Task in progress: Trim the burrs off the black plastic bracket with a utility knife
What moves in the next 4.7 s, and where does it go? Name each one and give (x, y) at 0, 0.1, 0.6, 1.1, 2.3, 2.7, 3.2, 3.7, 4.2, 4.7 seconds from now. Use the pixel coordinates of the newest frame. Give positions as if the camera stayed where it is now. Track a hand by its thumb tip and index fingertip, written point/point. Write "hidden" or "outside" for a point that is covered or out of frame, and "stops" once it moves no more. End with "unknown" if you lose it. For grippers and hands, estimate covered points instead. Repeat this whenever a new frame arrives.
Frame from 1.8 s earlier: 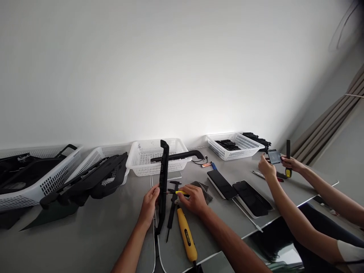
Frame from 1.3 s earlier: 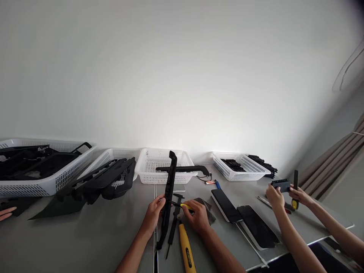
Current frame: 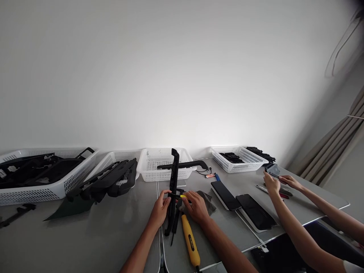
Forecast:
long black plastic bracket: (173, 191) (172, 191) (168, 189) (170, 185) (172, 183) (172, 187) (172, 185) (173, 185) (167, 182) (169, 182)
yellow utility knife: (181, 196) (182, 198) (184, 199) (185, 193) (186, 191) (185, 193) (185, 190) (185, 195) (183, 197) (185, 192)
left hand: (172, 195)/(172, 193) (171, 194)/(171, 193) (167, 192)/(166, 189) (177, 200)/(177, 198) (172, 201)/(174, 198) (170, 206)/(170, 205) (169, 208)/(168, 200) (169, 207)/(168, 200) (166, 203)/(162, 199) (170, 207)/(164, 200)
right hand: (183, 198)/(182, 201) (183, 198)/(183, 201) (183, 198)/(184, 199) (185, 195)/(183, 192) (185, 191)/(185, 192) (184, 193)/(185, 191) (185, 193)/(186, 189) (182, 195)/(185, 196) (182, 198)/(184, 197) (185, 195)/(187, 195)

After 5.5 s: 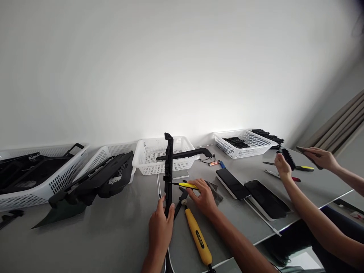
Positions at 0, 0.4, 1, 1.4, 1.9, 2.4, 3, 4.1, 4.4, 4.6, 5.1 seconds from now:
yellow utility knife: (184, 184) (181, 191) (182, 181) (187, 182) (188, 188) stops
left hand: (172, 202)/(167, 197) (170, 201)/(164, 196) (171, 207)/(166, 194) (172, 205)/(168, 198) (168, 211)/(170, 212) (174, 206)/(172, 203) (169, 204)/(171, 199) (171, 204)/(172, 200) (170, 204)/(171, 200) (170, 204)/(171, 200) (175, 206)/(175, 205)
right hand: (189, 188)/(186, 185) (192, 198)/(182, 191) (190, 189)/(184, 182) (192, 187)/(186, 181) (193, 190)/(188, 188) (193, 185)/(194, 193) (193, 186)/(194, 192) (196, 183)/(201, 192) (196, 183)/(200, 192) stops

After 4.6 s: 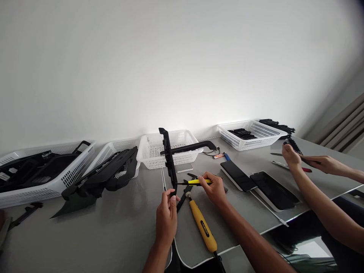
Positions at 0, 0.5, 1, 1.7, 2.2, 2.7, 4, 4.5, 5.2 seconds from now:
long black plastic bracket: (170, 162) (171, 163) (170, 165) (172, 169) (173, 169) (175, 168) (163, 165) stops
left hand: (175, 196)/(176, 192) (179, 198)/(179, 197) (179, 197)/(178, 197) (185, 200)/(182, 210) (184, 202)/(183, 201) (184, 202)/(184, 204) (175, 194)/(170, 189) (174, 193)/(169, 187) (179, 195)/(169, 185)
right hand: (200, 176)/(204, 184) (198, 176)/(202, 184) (196, 178)/(200, 185) (197, 175)/(198, 179) (199, 174)/(200, 178) (199, 174)/(200, 178) (193, 180)/(195, 186) stops

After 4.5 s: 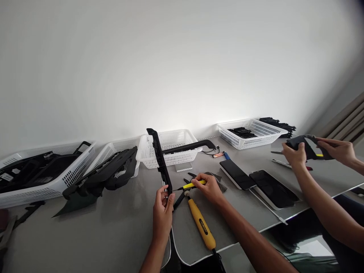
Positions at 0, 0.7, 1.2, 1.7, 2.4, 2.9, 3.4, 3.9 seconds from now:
long black plastic bracket: (162, 163) (163, 165) (171, 165) (175, 173) (170, 182) stops
yellow utility knife: (189, 185) (188, 184) (190, 182) (191, 178) (186, 183) stops
left hand: (172, 191)/(168, 186) (178, 194)/(168, 184) (178, 195)/(172, 188) (176, 192)/(176, 193) (174, 192)/(171, 188) stops

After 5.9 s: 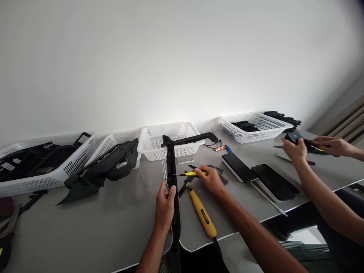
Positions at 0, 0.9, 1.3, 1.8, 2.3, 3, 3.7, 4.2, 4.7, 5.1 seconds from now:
long black plastic bracket: (173, 191) (173, 194) (173, 194) (174, 196) (174, 197) (177, 207) (178, 214) (176, 216) (177, 220) (177, 219)
left hand: (175, 184)/(171, 180) (174, 186)/(175, 184) (172, 187)/(173, 181) (174, 188)/(172, 176) (174, 187)/(173, 175) (177, 186)/(178, 184) (179, 187)/(177, 184) (175, 185)/(172, 186) (176, 185)/(175, 181) (176, 185)/(174, 180)

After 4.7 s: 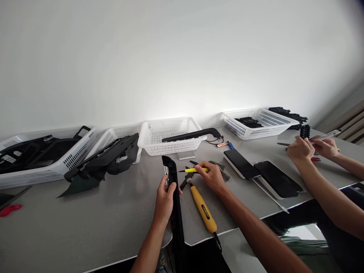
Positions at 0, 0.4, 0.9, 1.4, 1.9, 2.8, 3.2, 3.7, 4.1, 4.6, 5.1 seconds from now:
long black plastic bracket: (176, 214) (176, 214) (176, 210) (176, 209) (175, 207) (177, 205) (177, 205) (177, 202) (178, 203) stops

